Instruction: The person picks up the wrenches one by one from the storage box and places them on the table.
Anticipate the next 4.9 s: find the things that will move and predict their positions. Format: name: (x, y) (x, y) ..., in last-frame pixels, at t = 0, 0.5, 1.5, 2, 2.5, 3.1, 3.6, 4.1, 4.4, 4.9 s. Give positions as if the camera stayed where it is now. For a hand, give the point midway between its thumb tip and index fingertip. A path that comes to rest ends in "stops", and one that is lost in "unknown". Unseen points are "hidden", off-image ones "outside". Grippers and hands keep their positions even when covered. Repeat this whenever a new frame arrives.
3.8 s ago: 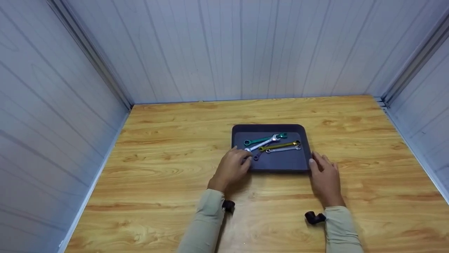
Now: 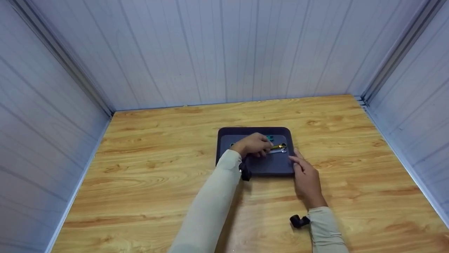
left hand: (270, 145) (270, 146) (266, 148) (265, 150) (264, 152) stops

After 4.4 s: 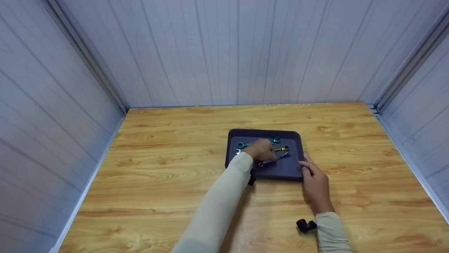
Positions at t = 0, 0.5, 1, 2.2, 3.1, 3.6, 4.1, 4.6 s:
small silver combination wrench: (274, 160) (274, 157) (273, 152) (266, 145) (265, 144) (259, 143) (255, 142) (251, 143)
left hand: (271, 159) (271, 157) (269, 153) (263, 146) (263, 141) (259, 140) (254, 139) (250, 139)

